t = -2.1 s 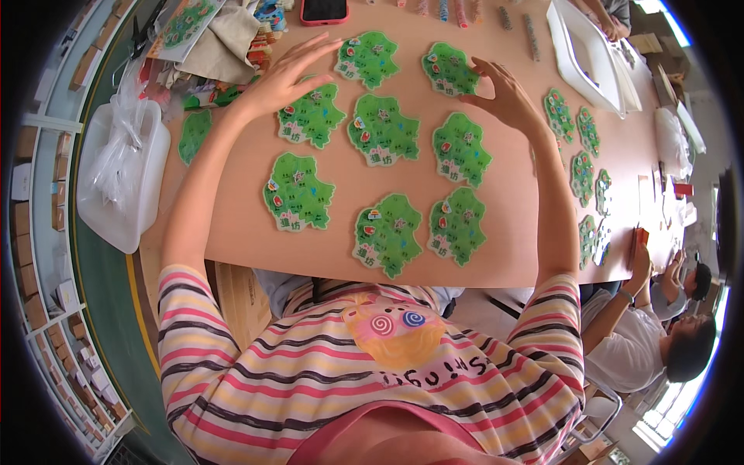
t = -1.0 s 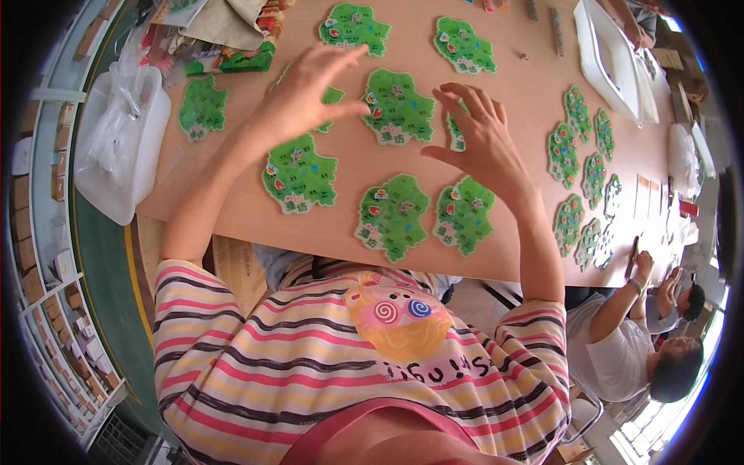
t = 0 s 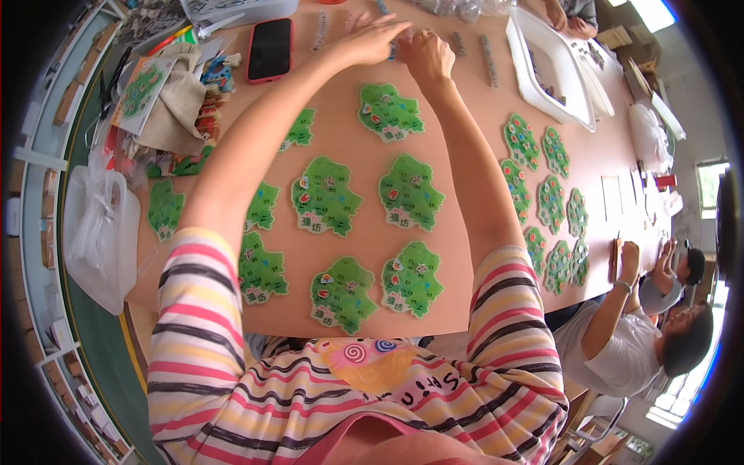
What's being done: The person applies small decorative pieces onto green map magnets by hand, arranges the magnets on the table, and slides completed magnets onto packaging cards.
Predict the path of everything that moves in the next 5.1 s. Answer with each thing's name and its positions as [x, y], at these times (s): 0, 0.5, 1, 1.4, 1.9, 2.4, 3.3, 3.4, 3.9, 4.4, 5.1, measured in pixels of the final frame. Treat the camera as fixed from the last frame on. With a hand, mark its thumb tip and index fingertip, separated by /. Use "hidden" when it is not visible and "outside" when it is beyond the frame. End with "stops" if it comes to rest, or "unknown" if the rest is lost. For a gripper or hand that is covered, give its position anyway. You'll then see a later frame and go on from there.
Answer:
stack of small red pieces: [406, 46] [371, 55] [321, 72] [323, 79] [259, 106] [252, 118] [240, 111] [237, 114] [235, 131] [209, 180] [281, 161]
round red piece: hidden hidden hidden hidden [354, 58] [378, 76] hidden hidden hidden hidden hidden
left hand: [380, 42]/[410, 26] [389, 15]/[399, 5] [316, 43]/[331, 46] [316, 55]/[337, 54] [267, 81]/[279, 81] [251, 101]/[265, 97] [240, 92]/[251, 92] [239, 94]/[250, 93] [233, 115]/[245, 108] [203, 170]/[214, 159] [278, 154]/[289, 146]
right hand: [409, 45]/[420, 44] [394, 27]/[406, 30] [332, 42]/[337, 30] [351, 49]/[350, 45] [357, 68]/[358, 57] [380, 80]/[384, 73] [257, 87]/[253, 81] [261, 87]/[258, 81] [250, 101]/[244, 93] [243, 154]/[238, 151] [323, 157]/[318, 150]

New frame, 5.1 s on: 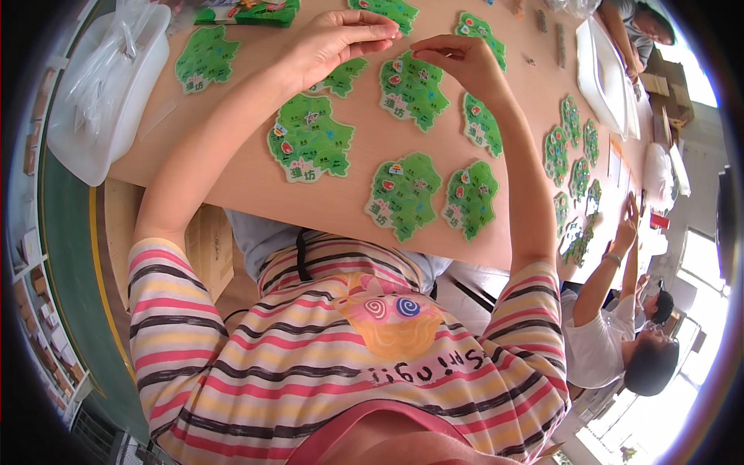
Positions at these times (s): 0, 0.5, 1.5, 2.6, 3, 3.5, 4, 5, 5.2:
stack of small red pieces: [381, 40] [455, 62] [472, 151] [406, 155] [360, 111] [275, 74] [335, 71] hidden hidden
round red piece: hidden [480, 61] hidden [487, 91] stops
round red piece: hidden hidden [482, 154] hidden hidden hidden hidden [480, 172] [480, 172]
left hand: [387, 30]/[393, 30] [469, 50]/[473, 52] [480, 146]/[482, 142] [414, 147]/[417, 144] [350, 102]/[364, 95] [262, 70]/[273, 63] [331, 68]/[349, 50] outside outside
right hand: [422, 54]/[415, 47] [491, 68]/[483, 55] [489, 164]/[487, 153] [421, 162]/[424, 146] [418, 144]/[418, 121] [310, 95]/[303, 85] [340, 83]/[334, 46] outside outside

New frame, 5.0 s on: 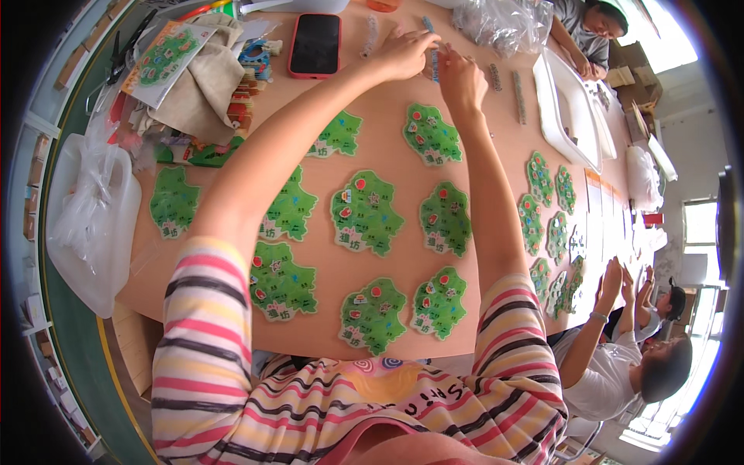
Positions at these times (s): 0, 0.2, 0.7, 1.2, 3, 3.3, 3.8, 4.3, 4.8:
stack of small blue pieces: hidden hidden [442, 56] [346, 77] [307, 194] [324, 196] [409, 194] [396, 215] [352, 231]
small blue piece: hidden hidden hidden hidden [337, 179] [367, 193] hidden hidden hidden
small blue piece: hidden hidden hidden hidden hidden hidden hidden [422, 219] [389, 296]
left hand: [416, 53]/[437, 41] [431, 61]/[447, 46] [440, 57]/[453, 49] [352, 55]/[369, 61] [318, 180]/[329, 172] [330, 185]/[337, 177] [416, 192]/[421, 183] [419, 204]/[425, 198] [284, 219]/[298, 210]
right hand: [442, 58]/[450, 60] [441, 62]/[451, 63] [459, 87]/[466, 86] [377, 59]/[381, 58] [350, 188]/[341, 172] [374, 195]/[370, 181] [456, 190]/[451, 181] [429, 213]/[424, 194] [399, 289]/[391, 282]

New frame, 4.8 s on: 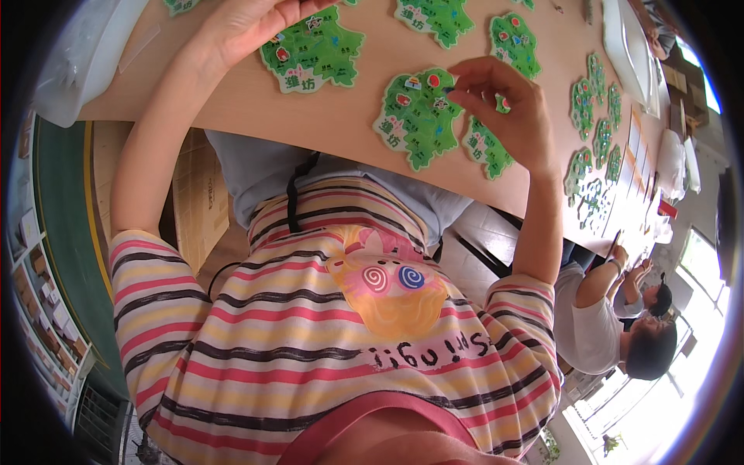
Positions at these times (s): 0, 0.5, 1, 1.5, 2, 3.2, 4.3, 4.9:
stack of small blue pieces: outside outside [279, 2] outside outside hidden [471, 79] outside
small blue piece: [449, 90] [423, 108] stops
small blue piece: hidden hidden outside [304, 34] [304, 46] stops
left hand: outside outside outside [241, 3]/outside outside outside [455, 62]/[475, 55] outside
right hand: [457, 92]/[450, 80] [395, 1]/outside [301, 16]/[304, 3] [315, 27]/[305, 17] outside outside [469, 92]/[482, 54] outside

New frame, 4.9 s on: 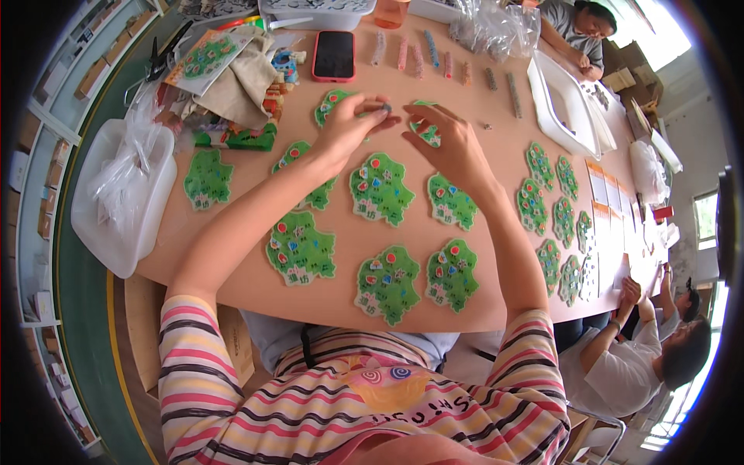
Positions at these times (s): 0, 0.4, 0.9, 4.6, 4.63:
stack of small blue pieces: [384, 109] [439, 68] hidden hidden hidden
left hand: [384, 109]/[388, 103] [439, 74]/[438, 63] [429, 62]/[430, 57] [263, 120]/[284, 117] [256, 126]/[277, 122]
right hand: [409, 138]/[411, 112] [450, 109]/[452, 95] [444, 71]/[440, 65] [509, 120]/[505, 114] [500, 124]/[495, 117]

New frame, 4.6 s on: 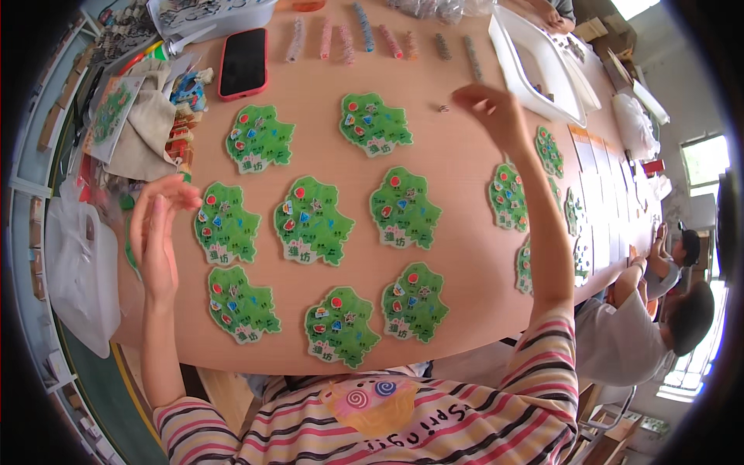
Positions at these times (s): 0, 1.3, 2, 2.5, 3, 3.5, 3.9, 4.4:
left hand: [155, 197]/[180, 179] [302, 252]/[304, 193] [220, 263]/[220, 232] [189, 255]/[188, 222] [240, 348]/[196, 267] [243, 336]/[202, 270] [219, 306]/[185, 248] [241, 72]/[261, 30]
right hand: [463, 105]/[455, 97] [434, 239]/[425, 188] [452, 103]/[454, 96] [461, 71]/[465, 61] [412, 154]/[402, 110] [404, 145]/[397, 106] [410, 87]/[411, 67] [345, 29]/[350, 24]

